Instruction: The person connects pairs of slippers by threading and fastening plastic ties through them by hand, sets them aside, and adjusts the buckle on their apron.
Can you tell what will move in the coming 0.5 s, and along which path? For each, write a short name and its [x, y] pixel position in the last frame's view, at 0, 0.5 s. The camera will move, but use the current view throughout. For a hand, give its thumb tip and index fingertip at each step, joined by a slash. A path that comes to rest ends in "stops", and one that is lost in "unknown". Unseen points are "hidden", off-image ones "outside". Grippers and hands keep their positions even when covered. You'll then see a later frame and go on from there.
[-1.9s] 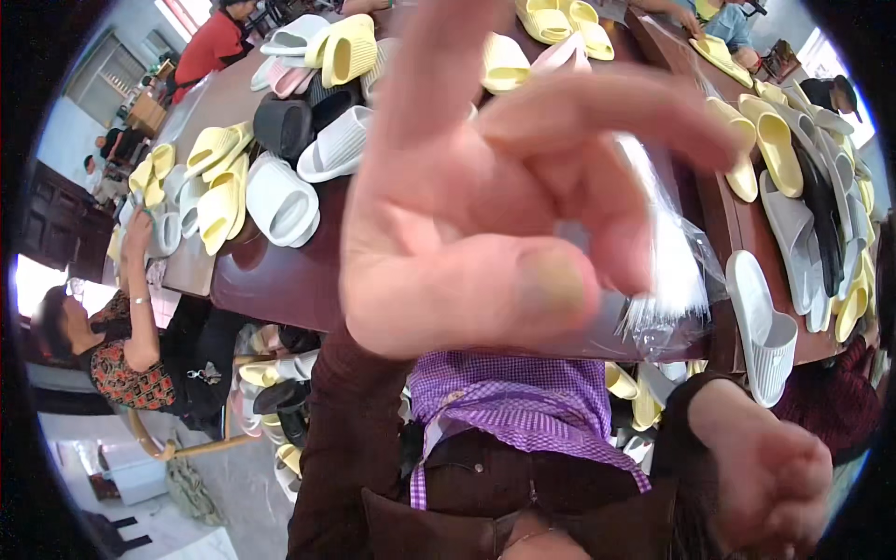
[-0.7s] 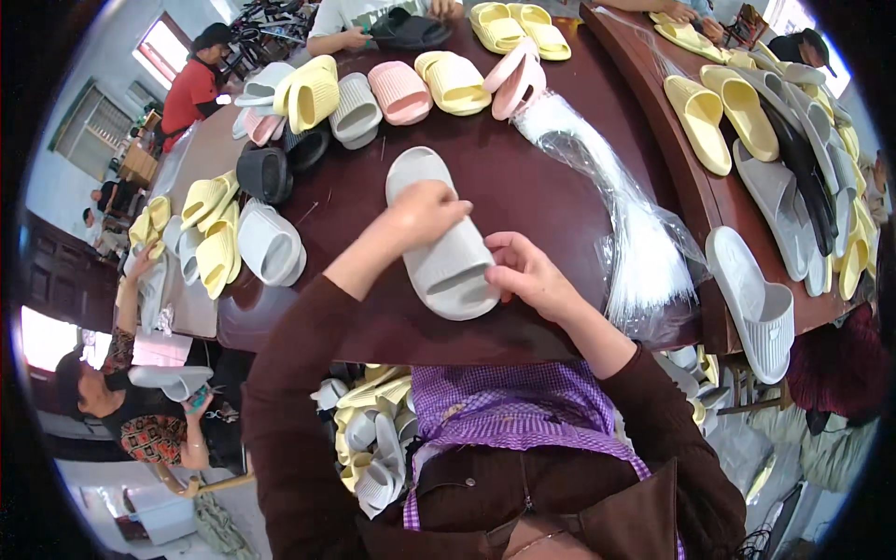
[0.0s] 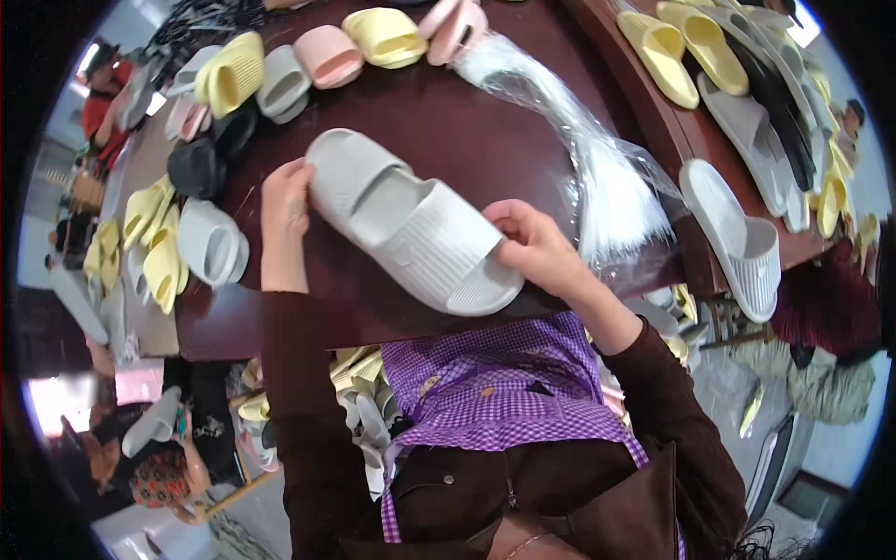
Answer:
light gray ribbed slipper: [437, 245] [565, 200]
light gray ribbed slipper: [357, 182] [370, 206]
left hand: [307, 165]/[309, 159] [337, 117]/[342, 109]
right hand: [501, 245]/[489, 217] [544, 107]/[513, 89]

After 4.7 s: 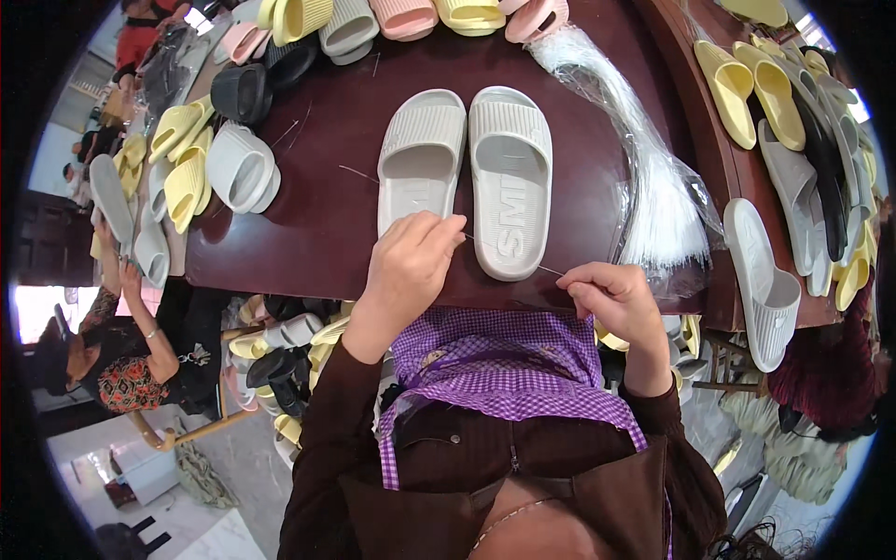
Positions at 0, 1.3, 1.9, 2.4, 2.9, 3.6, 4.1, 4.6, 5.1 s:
thin clear plastic tie: [497, 251] [614, 207] [621, 231] [662, 202] [697, 111] [696, 90] [699, 88] [707, 85] [720, 39]
left hand: [450, 238]/[457, 220] [589, 240]/[596, 241] [589, 231]/[603, 235] [631, 201]/[641, 204] [671, 103]/[678, 107] [679, 76]/[683, 81] [693, 75]/[697, 81] [703, 74]/[706, 79] [741, 61]/[735, 63]
right hand: [572, 289]/[563, 286] [644, 216]/[631, 198] [656, 217]/[661, 210] [693, 191]/[696, 185] [711, 107]/[710, 105] [728, 64]/[726, 67] [708, 43]/[705, 43] [681, 32]/[677, 28] [728, 38]/[727, 35]

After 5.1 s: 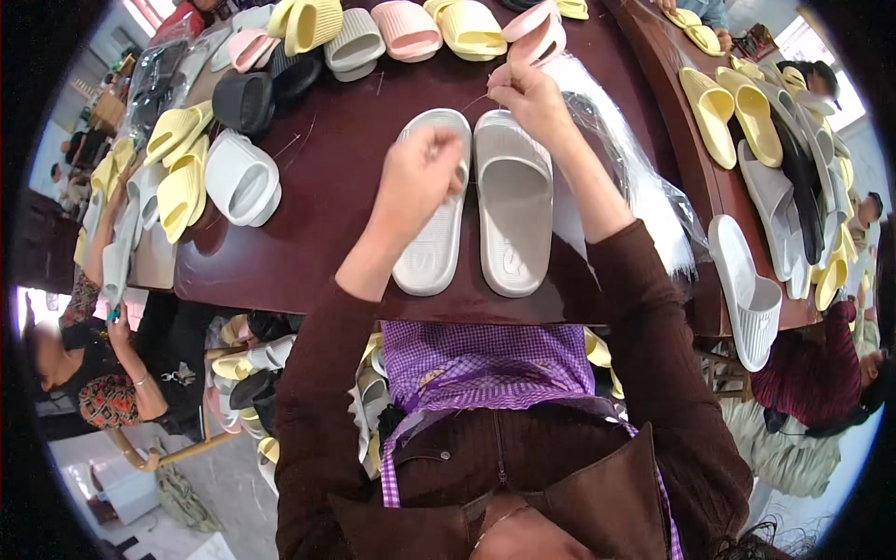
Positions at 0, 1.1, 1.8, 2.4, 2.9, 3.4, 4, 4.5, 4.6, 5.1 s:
light gray ribbed slipper: [514, 202] [514, 202] [514, 202] [514, 202] [514, 202] [514, 202] [514, 202] [656, 116] [667, 103] [791, 80]
light gray ribbed slipper: [435, 224] [435, 224] [435, 224] [435, 224] [435, 224] [435, 224] [435, 224] [687, 109] [687, 106] [760, 88]
thin clear plastic tie: [473, 102] [567, 99] [602, 92] [696, 79] [706, 77] [704, 79] [708, 78] [683, 63] hidden hidden
left hand: [464, 151]/[465, 155] [548, 102]/[549, 101] [589, 89]/[587, 87] [682, 78]/[684, 76] [697, 77]/[697, 76] [694, 79]/[694, 79] [655, 48]/[652, 43] [632, 57]/[629, 63] [635, 55]/[633, 60] [643, 57]/[640, 61]
right hand: [493, 92]/[493, 86] [568, 98]/[566, 93] [598, 101]/[596, 99] [686, 84]/[684, 81] [696, 84]/[694, 83] [699, 84]/[698, 82] [719, 95]/[717, 91] [685, 98]/[690, 101] [687, 92]/[689, 93] [777, 83]/[775, 76]

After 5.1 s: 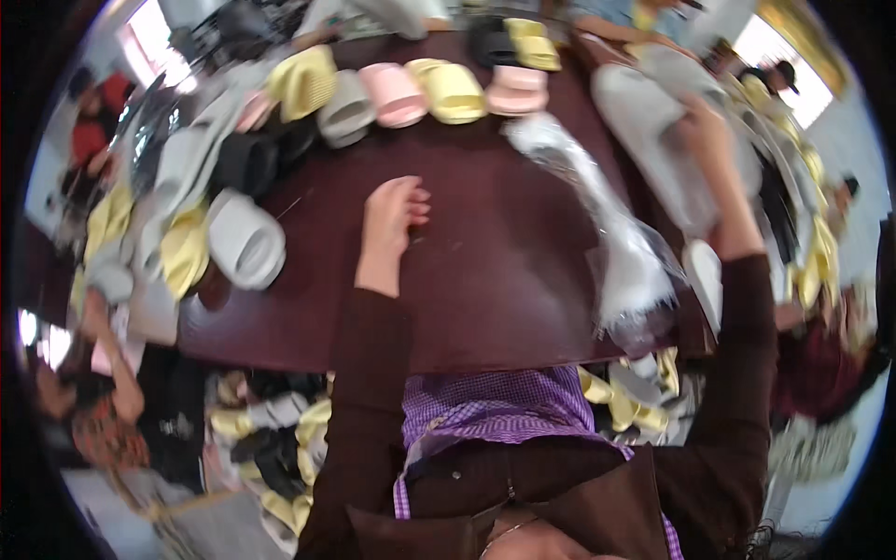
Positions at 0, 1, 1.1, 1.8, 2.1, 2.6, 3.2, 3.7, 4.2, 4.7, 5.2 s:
light gray ribbed slipper: [696, 112] [740, 159] [737, 159] [753, 186] stops
light gray ribbed slipper: [651, 140] [705, 187] [707, 190] [711, 196] stops
pale gray ribbed slipper: [245, 241] [264, 241] [286, 236] [523, 223] [520, 238] [495, 266] [538, 237] stops
pale gray ribbed slipper: hidden [227, 217] [246, 224] [441, 215] [426, 223] [353, 209] [457, 252] stops
left hand: [411, 180]/[418, 180] [239, 229]/[231, 222] [255, 222]/[249, 218] [379, 212]/[364, 205] [377, 224]/[390, 229] [301, 225]/[313, 227] [392, 170]/[393, 169] [484, 228]/[479, 210] [523, 267]/[523, 253] [561, 290]/[562, 272] [622, 287]/[628, 262]
right hand: [686, 119]/[683, 106] [739, 170]/[738, 155] [734, 157]/[732, 144] [577, 222]/[564, 218] [582, 246]/[566, 236] [587, 285]/[574, 269] [561, 123]/[559, 122] [610, 274]/[605, 272] [615, 269]/[610, 269] [635, 274]/[636, 275] [645, 276]/[646, 276]

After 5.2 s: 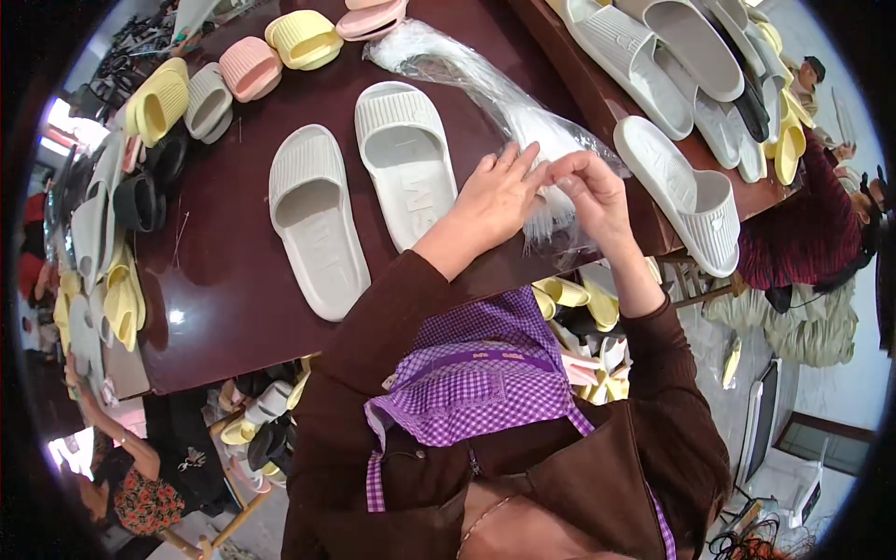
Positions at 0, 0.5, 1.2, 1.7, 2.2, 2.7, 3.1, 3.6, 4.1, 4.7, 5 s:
thin clear plastic tie: hidden [619, 216] [602, 243] [696, 306] [614, 215] [433, 263] [453, 256] [434, 252] [428, 268] [408, 260] [401, 213]
left hand: [539, 197]/[542, 166] [541, 196]/[543, 163] [544, 176]/[549, 145] [544, 176]/[547, 145] [585, 245]/[595, 231] [412, 295]/[406, 279] [427, 280]/[420, 279] [426, 266]/[415, 266] [432, 298]/[419, 285] [412, 292]/[399, 287] [395, 253]/[389, 253]
right hand: [560, 182]/[559, 181] [675, 219]/[674, 213] [648, 231]/[646, 228] [769, 283]/[767, 279] [716, 188]/[710, 163] [465, 176]/[458, 171] [458, 185]/[458, 175] [432, 196]/[420, 178] [434, 221]/[424, 217] [432, 211]/[427, 204] [431, 185]/[427, 181]

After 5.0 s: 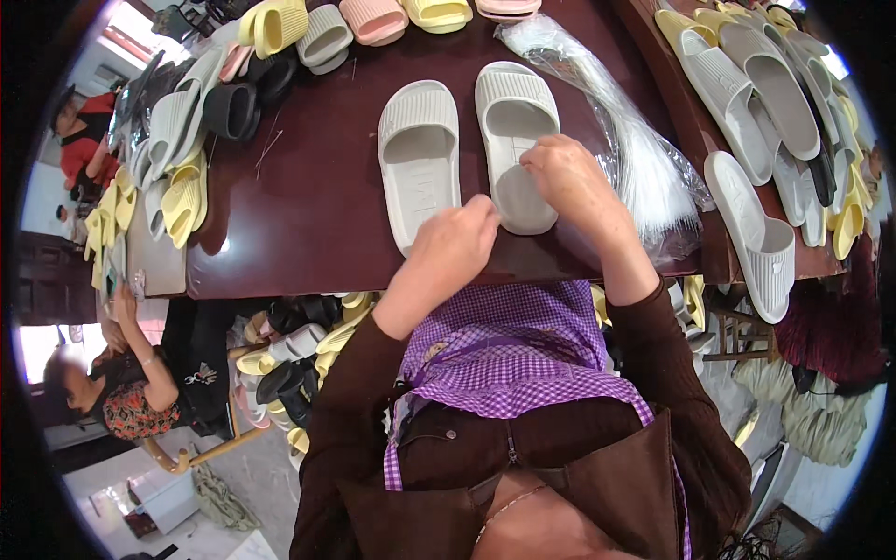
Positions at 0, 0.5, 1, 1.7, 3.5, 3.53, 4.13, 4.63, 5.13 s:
pale gray ribbed slipper: [419, 168] [419, 168] [419, 168] [419, 168] [419, 168] [419, 168] [394, 137] [443, 158] [443, 158]
thin clear plastic tie: [504, 182] [496, 139] [492, 138] [483, 136] [484, 130] [484, 130] [438, 55] [459, 64] [462, 74]
left hand: [492, 215]/[484, 215] [477, 151]/[465, 154] [481, 146]/[469, 151] [477, 146]/[469, 146] [476, 143]/[473, 139] [476, 142]/[473, 139] [445, 133]/[441, 123] [443, 85]/[443, 69] [448, 80]/[453, 79]
right hand: [537, 164]/[533, 161] [541, 123]/[532, 113] [519, 68]/[533, 62] [443, 64]/[441, 63] [416, 94]/[409, 94] [418, 94]/[410, 95] [454, 50]/[454, 47] [474, 65]/[473, 62] [485, 81]/[481, 79]

